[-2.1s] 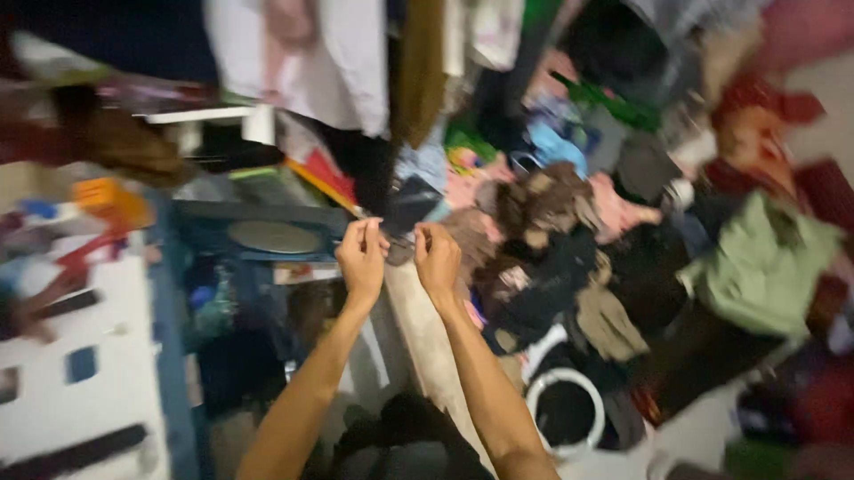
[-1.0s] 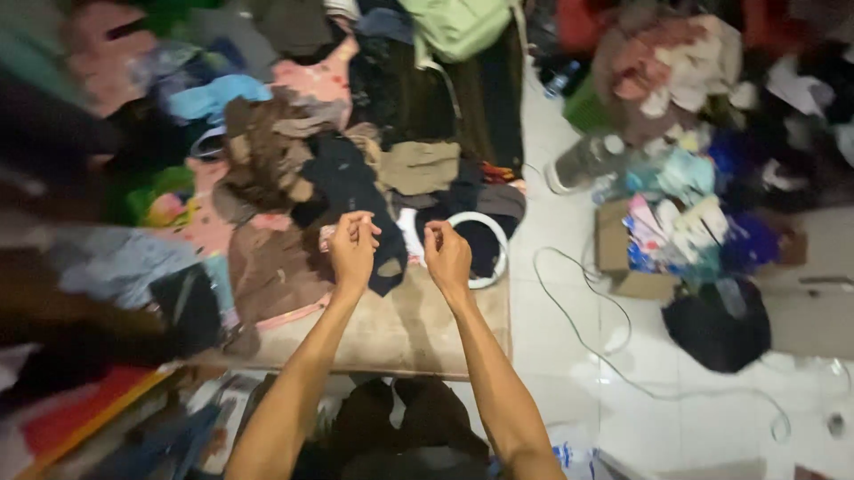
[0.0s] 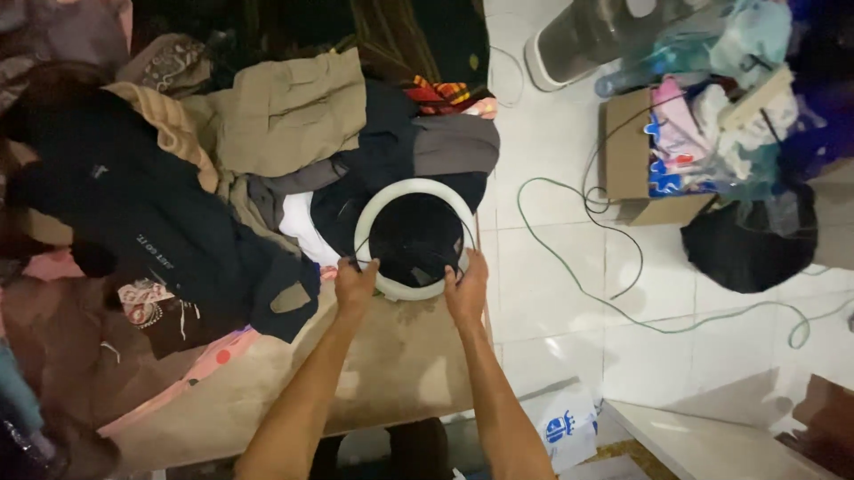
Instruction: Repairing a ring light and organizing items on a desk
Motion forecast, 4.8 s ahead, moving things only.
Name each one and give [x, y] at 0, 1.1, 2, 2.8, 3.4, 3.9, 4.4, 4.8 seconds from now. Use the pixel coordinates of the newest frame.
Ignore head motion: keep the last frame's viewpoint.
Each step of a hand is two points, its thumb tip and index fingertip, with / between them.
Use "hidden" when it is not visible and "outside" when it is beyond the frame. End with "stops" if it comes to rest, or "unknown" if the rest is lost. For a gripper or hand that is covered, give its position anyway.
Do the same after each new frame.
white ring light with black cable: [415, 240] [239, 267] hidden hidden hidden hidden hidden hidden
left hand: [377, 261]/[357, 260] [107, 367]/[72, 348] unknown
right hand: [448, 268]/[469, 250] [349, 283]/[348, 264] outside outside unknown

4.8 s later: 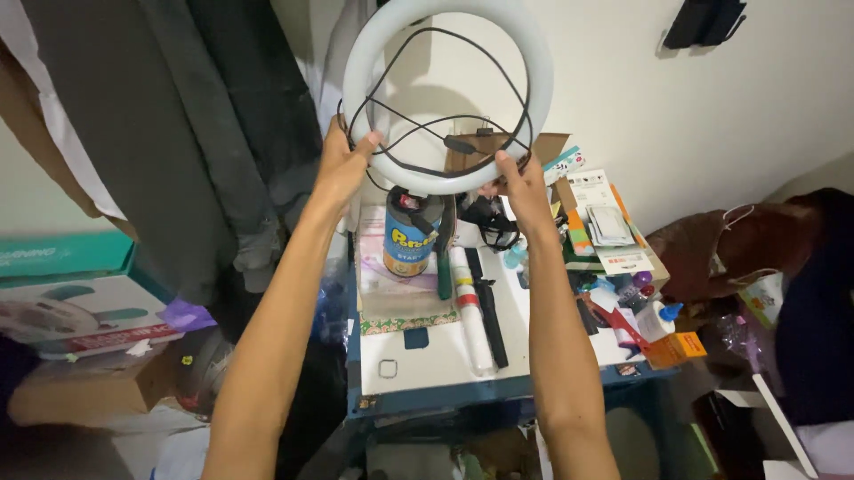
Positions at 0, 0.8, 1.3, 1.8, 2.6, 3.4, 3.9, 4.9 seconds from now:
white ring light with black cable: [447, 91] [397, 105] [405, 145] [405, 144] [391, 159] [407, 160] [405, 162] [422, 169]
left hand: [374, 131]/[363, 117] [335, 133]/[312, 96] [352, 155]/[348, 113] [354, 146]/[358, 99] [376, 138]/[383, 110] [404, 151]/[397, 114] [375, 151]/[377, 123] [498, 265]/[503, 291]
right hand: [504, 153]/[499, 155] [433, 154]/[431, 153] [442, 185]/[448, 185] [443, 200]/[461, 194] [449, 214]/[456, 191] [450, 219]/[459, 211] [456, 211]/[465, 200] [576, 267]/[561, 288]

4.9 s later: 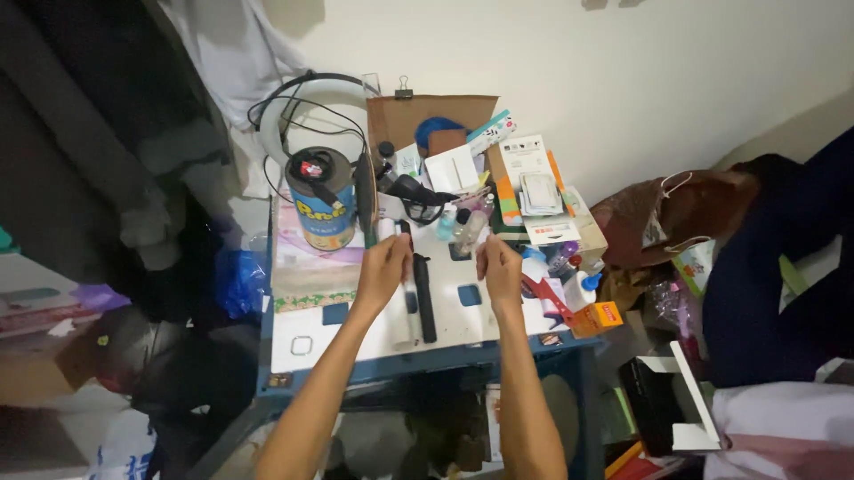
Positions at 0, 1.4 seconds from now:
left hand: [405, 236]/[411, 263] [402, 316]/[416, 308]
right hand: [490, 237]/[475, 259] [618, 310]/[584, 312]

